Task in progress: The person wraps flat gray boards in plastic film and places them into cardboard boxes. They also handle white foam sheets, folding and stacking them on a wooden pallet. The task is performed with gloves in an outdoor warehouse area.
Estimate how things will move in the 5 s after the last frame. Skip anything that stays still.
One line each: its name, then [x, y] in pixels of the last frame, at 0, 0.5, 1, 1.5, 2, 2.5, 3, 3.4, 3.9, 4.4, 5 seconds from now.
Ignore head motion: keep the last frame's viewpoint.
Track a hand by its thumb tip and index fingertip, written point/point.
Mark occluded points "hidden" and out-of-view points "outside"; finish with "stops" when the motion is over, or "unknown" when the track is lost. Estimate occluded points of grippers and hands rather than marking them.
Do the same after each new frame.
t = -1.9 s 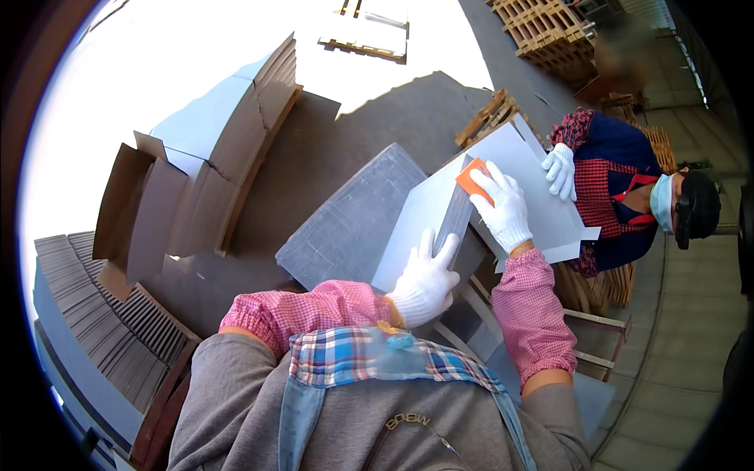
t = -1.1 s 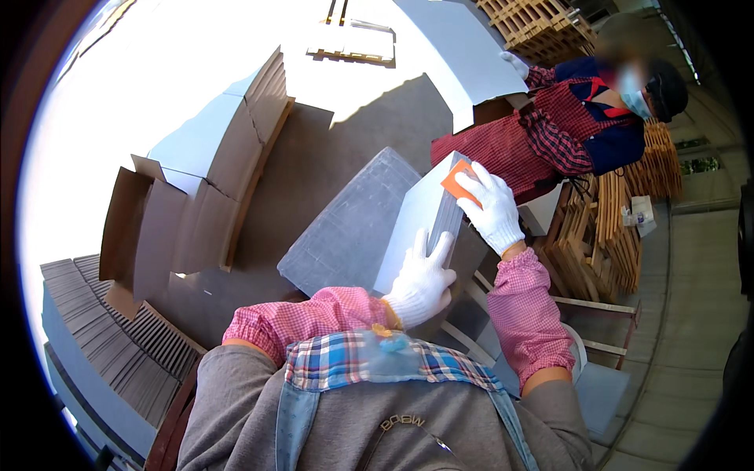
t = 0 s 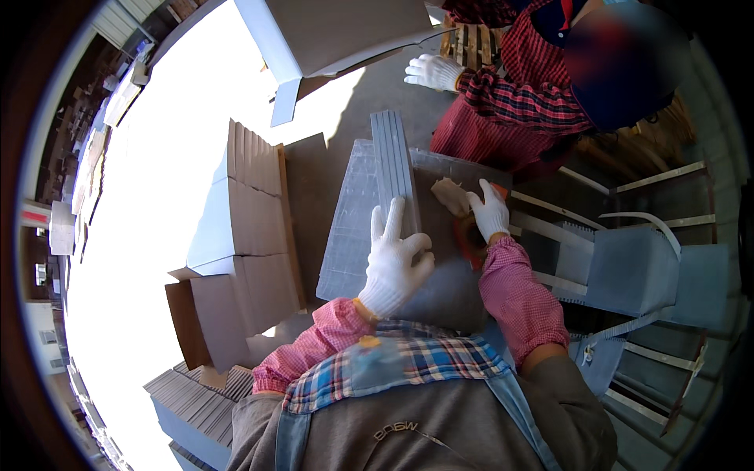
orange plastic scraper: [498, 193] [490, 208] stops
stack of gray boards: [394, 177] [394, 207] [394, 233] [428, 249] [421, 249] [420, 249] hidden hidden hidden hidden hidden
white cardboard box: [336, 35] [336, 35] [336, 35] [336, 35] [443, 83] [453, 85] [449, 114] [457, 154] [456, 151] [451, 173] [441, 178]
left hand: [423, 256]/[426, 247] [428, 255]/[428, 245] [448, 258]/[444, 239] [329, 260]/[333, 208] unknown
right hand: [471, 194]/[484, 178] [416, 273]/[434, 232] [401, 263]/[439, 243] [418, 259]/[453, 256] [408, 258]/[445, 254] [404, 257]/[446, 254] [402, 256]/[425, 247] [407, 251]/[427, 245] [418, 252]/[427, 250] [413, 263]/[425, 263] [412, 266]/[423, 264]

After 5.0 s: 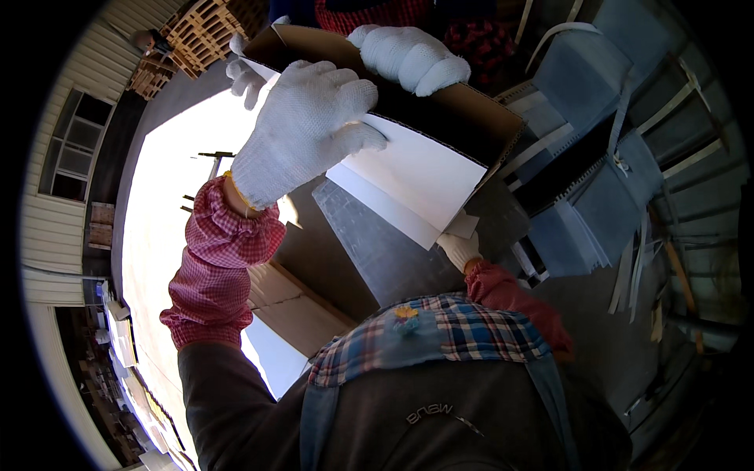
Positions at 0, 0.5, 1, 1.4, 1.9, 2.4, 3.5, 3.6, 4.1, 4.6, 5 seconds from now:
white cardboard box: [389, 153] [377, 158] [381, 168] [384, 171] [387, 183] [389, 195] stops
left hand: [376, 145]/[361, 105] [323, 134]/[317, 111] [361, 162]/[342, 135] [372, 175]/[355, 155] [381, 180]/[367, 161] [383, 191]/[370, 174] [381, 191]/[369, 173] [379, 189]/[369, 175] [409, 167]/[395, 139] [414, 158]/[401, 138] [362, 130]/[322, 108]
right hand: [435, 232]/[442, 223] [435, 232]/[446, 218] [437, 237]/[457, 217] [412, 208]/[477, 145] [415, 212]/[454, 159] [419, 213]/[451, 169] [445, 221]/[437, 194] [443, 230]/[437, 199] [447, 192]/[456, 167] [420, 210]/[424, 177] [418, 211]/[419, 180]

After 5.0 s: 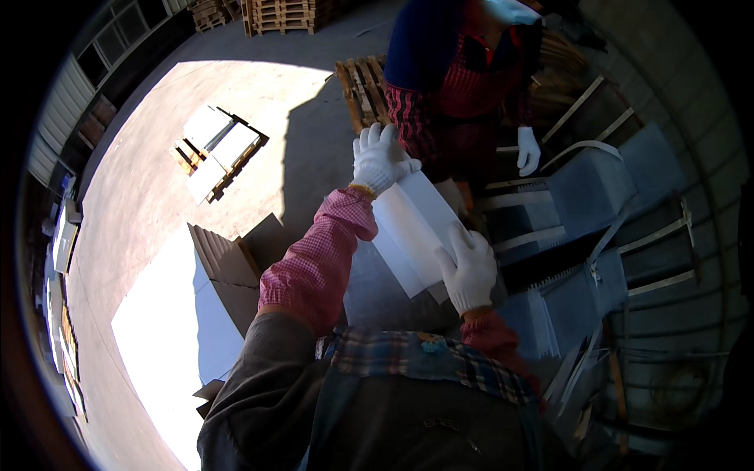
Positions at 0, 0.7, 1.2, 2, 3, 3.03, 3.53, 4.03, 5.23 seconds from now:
white cardboard box: [416, 230] [421, 222] [413, 226] [416, 223] [417, 222] [417, 223] [420, 221] [420, 225] [408, 207]
left hand: [418, 164]/[392, 128] [404, 141]/[379, 131] [393, 141]/[370, 134] [394, 140]/[374, 136] [385, 130]/[376, 137] [384, 129]/[377, 138] [373, 128]/[373, 134] [394, 163]/[383, 157] [468, 234]/[429, 204]
right hand: [442, 251]/[455, 226] [438, 269]/[466, 248] [433, 267]/[458, 254] [432, 267]/[456, 254] [431, 271]/[455, 259] [431, 270]/[455, 257] [432, 265]/[457, 248] [432, 263]/[459, 248] [440, 281]/[433, 269]

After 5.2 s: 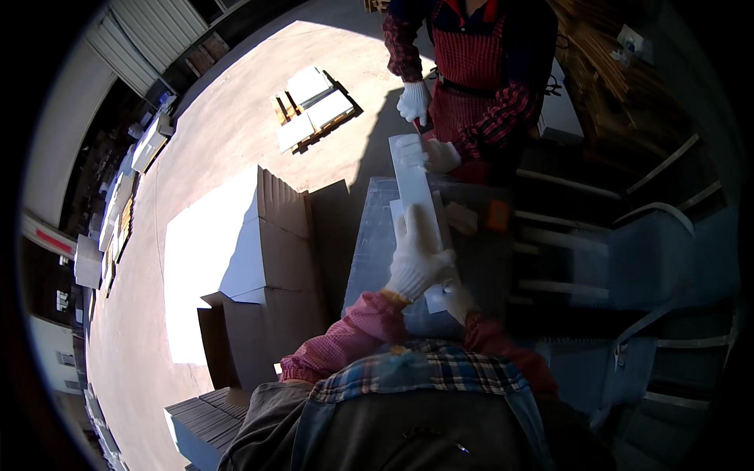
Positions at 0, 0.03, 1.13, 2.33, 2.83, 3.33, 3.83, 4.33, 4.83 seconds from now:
stack of gray boards: hidden hidden hidden hidden [453, 203] [402, 197] [398, 194] hidden hidden
white cardboard box: [417, 206] [416, 206] [416, 215] [382, 240] [420, 212] [399, 200] [394, 202] [387, 200] [383, 196]
left hand: [451, 251]/[420, 207] [449, 250]/[418, 206] [454, 267]/[399, 241] [334, 278]/[337, 270] [390, 272]/[401, 268] [364, 218]/[386, 224] [379, 225]/[388, 225] [391, 220]/[390, 234] [401, 226]/[393, 228]
right hand: [434, 289]/[437, 277] [440, 287]/[435, 284] [431, 282]/[425, 285] [436, 274]/[423, 268] [436, 264]/[456, 258] [406, 271]/[428, 251] [412, 257]/[426, 239] [404, 260]/[410, 230] [385, 254]/[413, 228]

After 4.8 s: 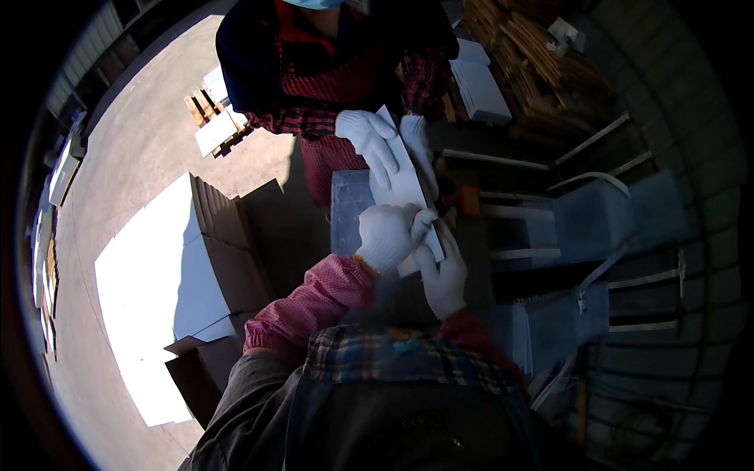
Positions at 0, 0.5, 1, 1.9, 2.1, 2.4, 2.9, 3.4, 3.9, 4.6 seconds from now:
white cardboard box: [403, 188] [402, 208] [409, 188] [414, 198] stops
left hand: [431, 218]/[413, 222] [440, 236]/[444, 218] [461, 220]/[446, 216] [397, 137]/[378, 123] [405, 123]/[400, 117] [407, 122]/[411, 121] [404, 124]/[408, 122] [401, 120]/[403, 121] [405, 120]/[405, 118] [407, 124]/[408, 121]
right hand: [420, 250]/[440, 219] [436, 244]/[449, 227] [441, 238]/[467, 217] [423, 237]/[463, 216] [418, 238]/[457, 220] [420, 239]/[464, 218] [414, 254]/[438, 243] [413, 253]/[442, 245] [409, 259]/[436, 252] [409, 260]/[435, 253]

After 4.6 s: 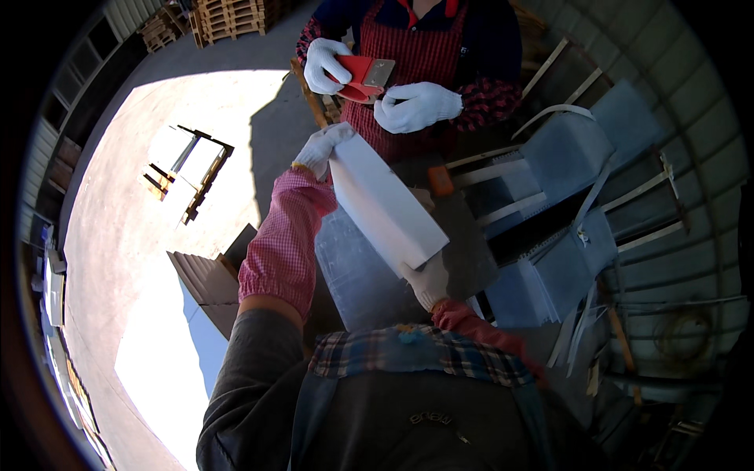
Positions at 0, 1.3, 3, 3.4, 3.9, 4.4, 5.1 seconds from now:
white cardboard box: [384, 203] [386, 208] [389, 206] [383, 190] [384, 202] [375, 192] [368, 190]
left hand: [350, 132]/[350, 127] [351, 130]/[353, 126] [340, 118]/[342, 125] [333, 123]/[333, 131] [357, 147]/[342, 134] [453, 243]/[434, 222] [440, 234]/[425, 224]
right hand: [401, 263]/[424, 245] [403, 261]/[425, 243] [401, 254]/[423, 237] [401, 252]/[414, 236] [396, 258]/[418, 242] [408, 264]/[424, 245] [426, 263]/[417, 269]

